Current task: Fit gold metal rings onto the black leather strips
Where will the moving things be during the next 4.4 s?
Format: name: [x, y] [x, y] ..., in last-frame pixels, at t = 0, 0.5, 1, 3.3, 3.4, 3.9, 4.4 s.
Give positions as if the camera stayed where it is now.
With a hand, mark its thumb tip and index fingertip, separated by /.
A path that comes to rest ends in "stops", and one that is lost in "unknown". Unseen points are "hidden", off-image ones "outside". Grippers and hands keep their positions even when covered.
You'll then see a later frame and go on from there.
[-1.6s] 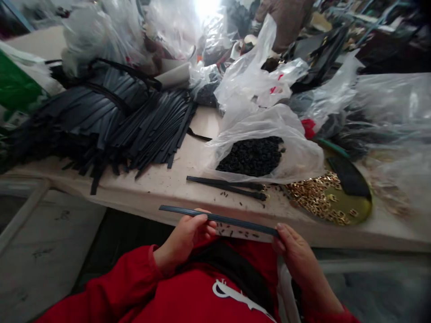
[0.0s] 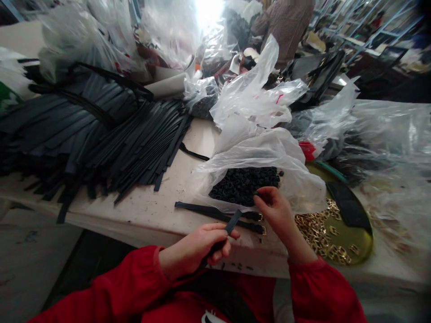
black leather strip: [227, 231] [237, 235] [233, 245] [252, 258] [247, 248] [249, 244] [249, 265]
small black loop: [257, 192] [257, 227] [260, 240] hidden hidden hidden hidden
left hand: [230, 234]/[240, 237] [234, 237]/[243, 244] [230, 251]/[235, 256] [249, 263]/[249, 256] [244, 256]/[241, 258] [249, 250]/[242, 261] [249, 271]/[242, 287]
right hand: [254, 196]/[257, 192] [261, 230]/[259, 220] [263, 236]/[261, 228] [241, 264]/[232, 252] [254, 262]/[245, 252] [299, 223]/[299, 224] [305, 237]/[305, 238]

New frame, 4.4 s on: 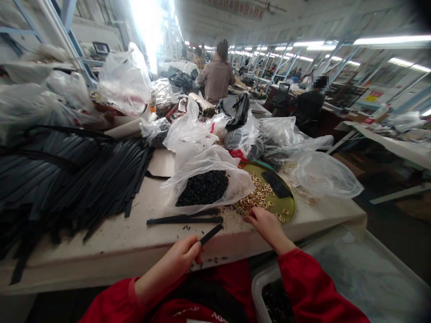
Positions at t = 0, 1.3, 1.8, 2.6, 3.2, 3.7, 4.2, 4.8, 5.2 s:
black leather strip: [203, 240] [194, 229] [194, 233] [193, 238] [196, 239] [199, 239] [190, 248] [196, 247] [195, 251]
gold metal buckle ring: [246, 217] [200, 233] [201, 238] [203, 243] [202, 245] [201, 249] [215, 234] [211, 236] [200, 247]
left hand: [203, 243]/[201, 258] [199, 233]/[199, 237] [203, 236]/[201, 242] [200, 241]/[197, 248] [200, 244]/[198, 250] [197, 244]/[200, 253] [189, 254]/[191, 265] [193, 252]/[203, 249] [200, 253]/[200, 261]
right hand: [250, 215]/[251, 217] [201, 230]/[204, 235] [204, 239]/[207, 245] [205, 247]/[204, 249] [203, 249]/[203, 249] [204, 252]/[205, 245] [216, 238]/[219, 232] [213, 233]/[213, 233] [201, 248]/[203, 250]

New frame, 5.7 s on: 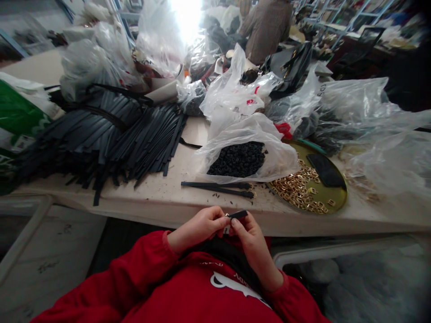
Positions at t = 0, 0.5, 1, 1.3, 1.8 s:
black leather strip: [229, 217] [228, 205] [227, 190] [229, 183] [226, 191]
gold metal buckle ring: [228, 217] [230, 205] hidden hidden hidden
small black loop: hidden hidden hidden [241, 171] [241, 186]
left hand: [230, 219]/[225, 226] [231, 209]/[225, 214] [225, 191]/[226, 197] [229, 185]/[228, 192] [229, 193]/[230, 197]
right hand: [232, 220]/[232, 221] [233, 204]/[231, 211] [241, 176]/[239, 174] [240, 174]/[242, 170] [238, 190]/[240, 188]

